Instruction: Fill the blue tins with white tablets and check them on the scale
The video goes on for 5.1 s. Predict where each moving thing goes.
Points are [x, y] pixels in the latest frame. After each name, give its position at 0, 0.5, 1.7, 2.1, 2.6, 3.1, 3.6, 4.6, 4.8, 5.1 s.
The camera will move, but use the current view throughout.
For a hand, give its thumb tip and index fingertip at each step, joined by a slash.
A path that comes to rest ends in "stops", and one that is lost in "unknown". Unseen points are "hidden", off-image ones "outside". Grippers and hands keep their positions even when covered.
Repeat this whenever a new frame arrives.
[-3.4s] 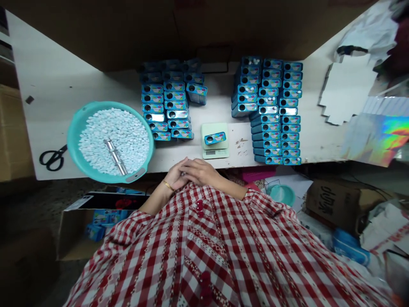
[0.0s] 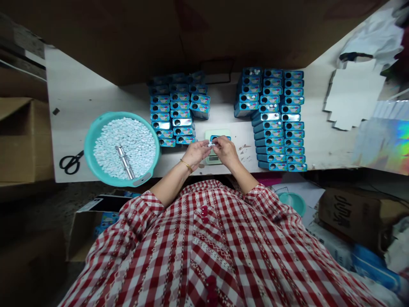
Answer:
handful of white tablets: [208, 146] hidden [188, 173] [192, 167] [198, 160] [199, 159] hidden hidden hidden hidden
left hand: [211, 149]/[211, 142] [203, 146]/[204, 142] [187, 164]/[196, 162] [188, 165]/[195, 163] [197, 153]/[202, 152] [196, 152]/[203, 150] [187, 167]/[192, 168] [165, 143]/[163, 136] [150, 154]/[145, 149] [148, 153]/[146, 152]
right hand: [214, 146]/[211, 143] [222, 146]/[217, 143] [191, 175]/[185, 172] [189, 176]/[184, 175] [204, 157]/[199, 157] [203, 160]/[198, 154] [190, 177]/[187, 174] [235, 141]/[232, 139] [245, 146]/[243, 144] [239, 147]/[237, 145]

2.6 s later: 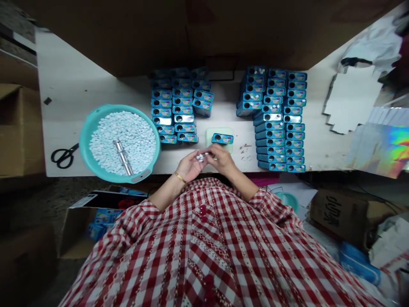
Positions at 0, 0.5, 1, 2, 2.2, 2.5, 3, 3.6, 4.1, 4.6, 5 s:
blue tin: [222, 138] [222, 138] [222, 138] [222, 138] [222, 138] [222, 138] [221, 138] [204, 114] stops
left hand: [199, 151]/[204, 150] [198, 150]/[205, 148] [188, 165]/[193, 165] [166, 139]/[164, 132] [149, 150]/[144, 145] [147, 149]/[145, 148] [150, 148]/[143, 150] [153, 151]/[150, 148] [137, 142]/[137, 146] unknown
right hand: [206, 155]/[201, 154] [205, 158]/[200, 151] [190, 174]/[187, 171] [238, 139]/[234, 138] [247, 145]/[244, 144] [241, 146]/[238, 144] [227, 140]/[231, 128] [210, 120]/[209, 113] [218, 153]/[215, 148] [230, 154]/[228, 150] [250, 110]/[245, 109]

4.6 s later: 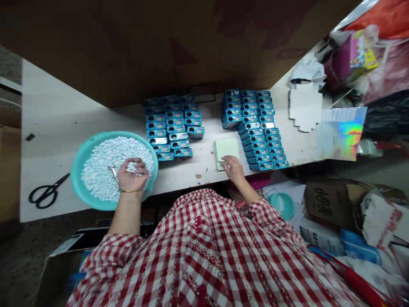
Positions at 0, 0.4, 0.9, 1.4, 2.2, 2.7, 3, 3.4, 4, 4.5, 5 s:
blue tin: [233, 119] [234, 119] [233, 150] stops
handful of white tablets: hidden [200, 171] [207, 174] [215, 181] [218, 170] [216, 174] [212, 182] [210, 182] [216, 181] [214, 180] [217, 169]
right hand: [224, 161]/[222, 157] [234, 122]/[230, 122] [235, 152]/[232, 152] [222, 184]/[215, 180] [235, 154]/[230, 153] [233, 156]/[227, 156] unknown

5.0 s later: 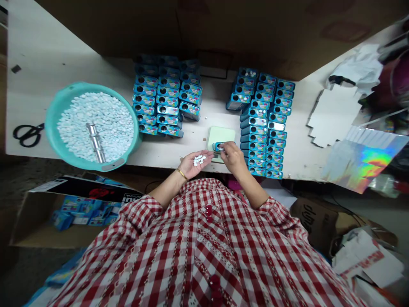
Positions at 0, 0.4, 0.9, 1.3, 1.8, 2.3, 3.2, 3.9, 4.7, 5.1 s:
blue tin: [220, 147] [220, 147] [220, 147] [220, 147] [220, 147] [222, 146] [189, 118] stops
blue tin: [240, 99] [240, 99] [240, 99] [240, 99] [240, 99] [240, 99] [239, 100] [217, 146] [221, 145] [221, 145]
handful of white tablets: [199, 159] [185, 165] [167, 174] [178, 164] [190, 163] [194, 161] [166, 167] [183, 166] [187, 175] [184, 178]
left hand: [202, 153]/[208, 151] [186, 158]/[191, 154] [168, 167]/[170, 164] [180, 157]/[182, 155] [192, 156]/[195, 155] [195, 154]/[199, 154] [168, 161]/[169, 160] [185, 159]/[187, 158] [190, 166]/[194, 165] [188, 170]/[190, 170]
right hand: [221, 151]/[217, 147] [230, 133]/[224, 132] [210, 116]/[208, 117] [224, 143]/[221, 144] [221, 148]/[219, 147] [216, 153]/[215, 139] [231, 105]/[230, 103] [220, 149]/[217, 144] [194, 174]/[189, 169] [189, 178]/[186, 175]

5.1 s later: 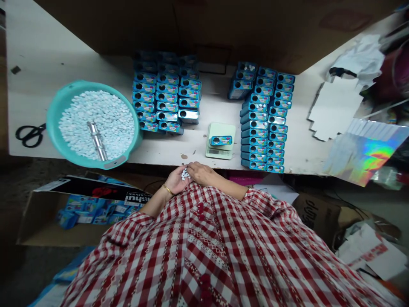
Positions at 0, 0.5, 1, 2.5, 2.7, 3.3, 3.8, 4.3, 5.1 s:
blue tin: [221, 141] [221, 141] [190, 127] [190, 123] stops
handful of white tablets: [185, 174] [190, 169] [176, 166] [182, 171] [183, 170] hidden hidden [184, 169] [195, 162]
left hand: [188, 166]/[190, 166] [190, 163]/[194, 161] [177, 160]/[180, 156] [188, 166]/[192, 158] [189, 164]/[192, 158] [214, 143]/[215, 138] [214, 140]/[215, 136] [187, 155]/[192, 154] [195, 154]/[199, 153]
right hand: [191, 174]/[187, 172] [203, 163]/[199, 155] [197, 131]/[194, 122] [189, 169]/[184, 164] [189, 167]/[185, 162] [215, 141]/[213, 140] [221, 139]/[214, 133] [189, 166]/[184, 164] [206, 152]/[201, 149]

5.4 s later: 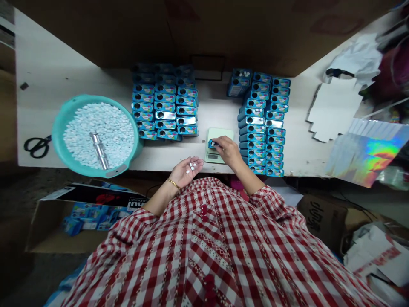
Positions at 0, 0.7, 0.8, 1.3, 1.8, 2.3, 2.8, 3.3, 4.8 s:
blue tin: [216, 144] [217, 143] [215, 142] [206, 86] [205, 83] stops
blue tin: [240, 83] [240, 83] [240, 83] [240, 83] [237, 84] [216, 132] [219, 143] stops
handful of white tablets: [192, 166] [174, 159] [170, 161] [163, 165] [171, 161] [182, 162] hidden hidden [171, 169]
left hand: [191, 158]/[197, 158] [176, 154]/[179, 150] [171, 157]/[173, 153] [163, 161]/[164, 156] [171, 158]/[173, 154] [180, 156]/[186, 153] [182, 161]/[189, 157] [194, 168]/[196, 162] [171, 167]/[171, 162]
right hand: [217, 145]/[211, 141] [220, 151]/[218, 137] [220, 145]/[217, 135] [213, 87]/[210, 78] [236, 86]/[234, 88] [222, 132]/[219, 133] [188, 171]/[180, 169] [196, 170]/[190, 166] [246, 76]/[243, 75]

